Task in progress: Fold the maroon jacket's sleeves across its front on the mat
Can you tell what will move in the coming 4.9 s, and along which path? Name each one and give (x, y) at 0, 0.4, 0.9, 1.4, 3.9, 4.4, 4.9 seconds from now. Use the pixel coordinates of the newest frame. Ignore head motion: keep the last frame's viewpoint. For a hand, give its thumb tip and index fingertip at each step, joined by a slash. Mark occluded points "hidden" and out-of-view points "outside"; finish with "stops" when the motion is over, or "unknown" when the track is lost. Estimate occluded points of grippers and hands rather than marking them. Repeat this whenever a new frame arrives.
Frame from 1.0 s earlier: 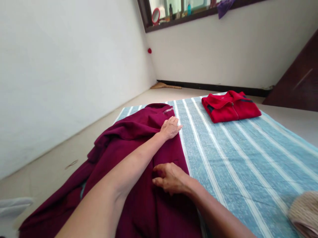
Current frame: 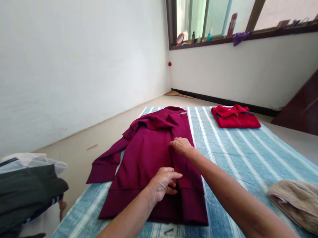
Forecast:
maroon jacket: (153, 159) (154, 156) (153, 156) (153, 157) (153, 151) (154, 151) (154, 153)
left hand: (183, 176)/(177, 175) (182, 174)/(179, 174) (179, 179)/(177, 173) (182, 180)/(181, 172) (175, 128)/(170, 122) (173, 128)/(169, 124) (187, 147)/(182, 140)
right hand: (175, 146)/(172, 146) (173, 145)/(174, 142) (176, 143)/(175, 141) (182, 221)/(186, 191) unknown

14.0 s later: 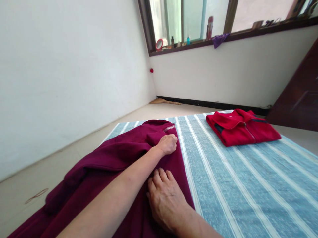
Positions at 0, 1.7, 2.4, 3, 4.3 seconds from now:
maroon jacket: (130, 182) (130, 182) (121, 201) (126, 197) (124, 198)
left hand: (174, 143)/(176, 146) (67, 179)/(61, 177) (35, 207)/(46, 204) outside/(125, 204) (127, 195)/(135, 189)
right hand: (149, 195)/(148, 178) (152, 195)/(148, 186) (151, 196)/(148, 188) (153, 196)/(149, 188) (158, 193)/(152, 191)

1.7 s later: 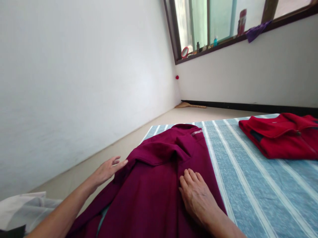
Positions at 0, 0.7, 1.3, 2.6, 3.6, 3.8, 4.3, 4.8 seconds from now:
maroon jacket: (158, 180) (160, 184) (163, 183) (161, 183) (161, 186) stops
left hand: (127, 161)/(123, 159) (117, 173)/(120, 173) (149, 206)/(164, 187) (165, 181)/(170, 178) (159, 170)/(162, 172) (160, 170)/(160, 175) (160, 167)/(161, 170) (162, 167)/(162, 172)

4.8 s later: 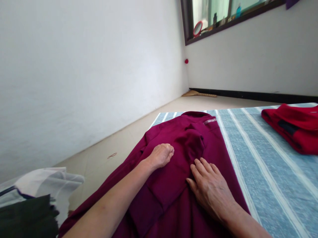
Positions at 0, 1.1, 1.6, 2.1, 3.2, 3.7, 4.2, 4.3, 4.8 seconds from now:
left hand: (171, 154)/(171, 158) (174, 154)/(172, 158) (170, 152)/(170, 156) (172, 154)/(173, 156) (170, 154)/(171, 157) (131, 144)/(130, 148) (141, 150)/(143, 149) (152, 154)/(155, 156) (169, 156)/(170, 160)

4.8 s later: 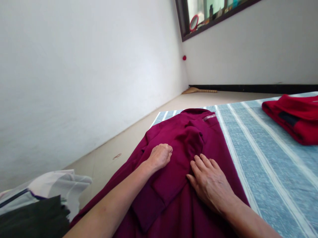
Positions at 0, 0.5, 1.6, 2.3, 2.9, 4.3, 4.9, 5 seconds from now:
left hand: (169, 154)/(170, 158) (170, 154)/(171, 155) (173, 153)/(174, 154) (127, 148)/(128, 149) (177, 154)/(178, 157) (165, 160)/(165, 165) (158, 184)/(157, 192) (159, 185)/(157, 192)

